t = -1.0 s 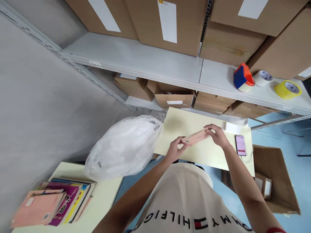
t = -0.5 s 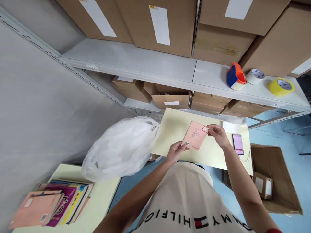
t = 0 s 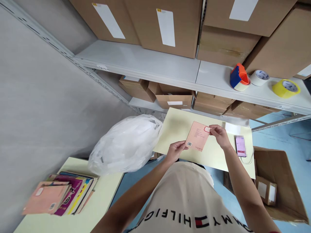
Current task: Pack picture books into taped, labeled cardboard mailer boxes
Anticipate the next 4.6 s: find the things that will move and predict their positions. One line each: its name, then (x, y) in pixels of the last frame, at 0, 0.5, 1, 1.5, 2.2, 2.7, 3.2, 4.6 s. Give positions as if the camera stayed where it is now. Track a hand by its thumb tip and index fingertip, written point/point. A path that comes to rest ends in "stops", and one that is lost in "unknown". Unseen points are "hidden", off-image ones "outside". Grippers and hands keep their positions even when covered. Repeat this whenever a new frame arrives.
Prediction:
small pink picture book: (197, 136) (200, 140) (207, 134) (199, 132) (175, 126) (173, 120) (174, 119) (175, 118)
orange and blue tape dispenser: (240, 78) (240, 78) (240, 78) (240, 78) hidden hidden hidden (245, 86)
left hand: (187, 144)/(188, 142) (192, 146)/(188, 143) (197, 140)/(196, 140) (191, 137)/(191, 138) (172, 132)/(172, 131) (170, 129)/(170, 122) (170, 128)/(170, 121) (236, 92)/(235, 88)
right hand: (210, 129)/(208, 127) (211, 131)/(208, 130) (208, 126)/(206, 125) (206, 137)/(206, 131) (179, 130)/(180, 128) (176, 127)/(177, 123) unknown

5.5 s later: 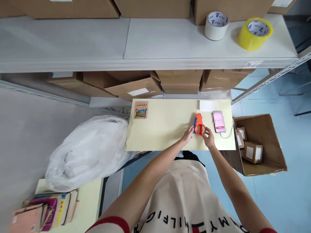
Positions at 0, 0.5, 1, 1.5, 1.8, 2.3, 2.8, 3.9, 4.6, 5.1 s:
white foam wrapping sheet: hidden hidden hidden hidden hidden hidden hidden (50, 162) (102, 139) (158, 138)
left hand: (194, 127)/(195, 124) (191, 128)/(192, 126) (133, 146)/(136, 142) (94, 162)/(95, 158) (94, 167)/(90, 162) (82, 165)/(78, 159) unknown
right hand: (202, 133)/(205, 127) (204, 133)/(210, 128) (160, 133)/(159, 127) (105, 151)/(101, 147) (108, 152)/(102, 146) (64, 156)/(73, 152) (91, 162)/(94, 158) outside/(1, 153) (71, 128)/(81, 112) (176, 125)/(179, 123)

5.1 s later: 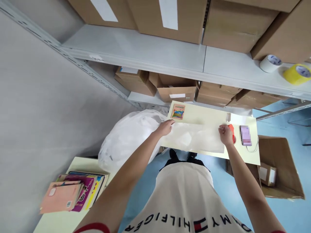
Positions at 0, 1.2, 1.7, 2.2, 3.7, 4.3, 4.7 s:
small pink picture book: (178, 112) (178, 112) (178, 112) (178, 112) (206, 140) (207, 140) (214, 140)
left hand: (170, 127)/(175, 124) (189, 146)/(183, 133) (186, 134)/(179, 124) (175, 117)/(175, 117) (204, 150)/(203, 141) (203, 148)/(204, 142) (212, 147)/(211, 142)
right hand: (219, 128)/(219, 127) (205, 146)/(206, 137) (197, 135)/(201, 128) (181, 118)/(181, 116) (210, 148)/(213, 141) (211, 144)/(213, 142) (218, 143)/(218, 146)

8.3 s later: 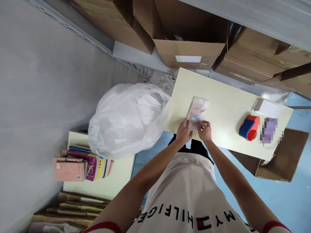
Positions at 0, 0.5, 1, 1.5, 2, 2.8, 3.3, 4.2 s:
small pink picture book: (197, 111) (185, 84) (187, 89) stops
white foam wrapping sheet: (197, 112) (185, 84) (187, 89) stops
left hand: (191, 131)/(190, 121) (181, 106)/(178, 95) (184, 120)/(184, 111) (182, 152)/(183, 144) (143, 206)/(140, 196) unknown
right hand: (199, 126)/(197, 123) (189, 103)/(187, 97) (197, 114)/(197, 108) (197, 140)/(195, 134) (148, 185)/(148, 177) outside outside (200, 200)/(202, 185)

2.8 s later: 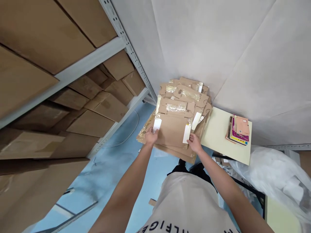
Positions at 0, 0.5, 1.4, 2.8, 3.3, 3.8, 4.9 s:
cardboard mailer box: (173, 127) (167, 126) outside outside outside outside outside
right hand: (186, 140)/(187, 134) (190, 109)/(197, 96) outside outside outside outside outside

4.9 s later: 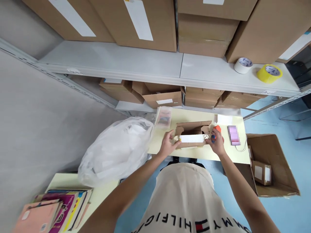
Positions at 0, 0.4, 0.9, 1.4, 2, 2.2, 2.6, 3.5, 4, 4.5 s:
orange and blue tape dispenser: (218, 131) (218, 131) (218, 131) (218, 131) (216, 132) (217, 128) (204, 135) (201, 140) (197, 140) (197, 140)
cardboard mailer box: (193, 135) (193, 136) (195, 137) (193, 140) (193, 139) (193, 141) (191, 143) (188, 144) (188, 145) (192, 144)
left hand: (179, 141)/(174, 129) (182, 141)/(173, 124) (186, 138)/(185, 126) (188, 144)/(188, 133) (191, 146)/(191, 134) (190, 148)/(192, 136) (189, 143)/(188, 133) (171, 137)/(172, 142) (175, 140)/(171, 135) (186, 151)/(184, 131)
right hand: (206, 139)/(211, 129) (205, 136)/(205, 126) (204, 137)/(206, 130) (201, 141)/(203, 134) (215, 135)/(216, 136) (221, 130)/(222, 135) (206, 130)/(214, 136) (204, 135)/(212, 141) (199, 135)/(207, 141) (200, 135)/(205, 141)

